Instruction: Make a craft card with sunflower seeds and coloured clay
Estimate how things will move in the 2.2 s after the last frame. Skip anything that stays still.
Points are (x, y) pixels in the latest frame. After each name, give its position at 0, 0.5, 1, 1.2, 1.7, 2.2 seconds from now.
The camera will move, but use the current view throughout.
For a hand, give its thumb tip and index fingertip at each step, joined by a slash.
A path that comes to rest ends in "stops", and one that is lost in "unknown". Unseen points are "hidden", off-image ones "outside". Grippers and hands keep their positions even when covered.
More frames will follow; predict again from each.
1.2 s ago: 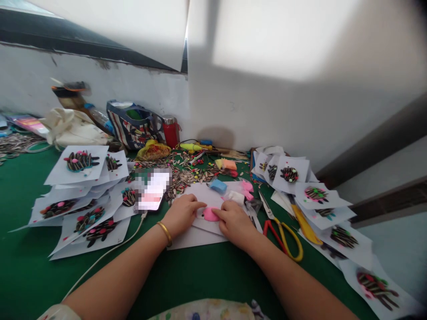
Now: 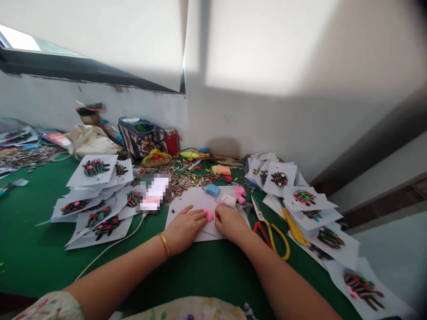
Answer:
small packet of black clay: hidden hidden hidden (248, 206) (242, 203) (224, 207)
left hand: (200, 226)/(212, 219) (201, 230)/(205, 223) (207, 225)/(211, 215) (214, 236)/(219, 221) (218, 222)/(222, 214) (210, 214)/(213, 209)
right hand: (218, 216)/(217, 217) (216, 217)/(213, 216) (241, 205)/(242, 198) (255, 210)/(249, 199) (246, 207)/(243, 202) (232, 207)/(226, 204)

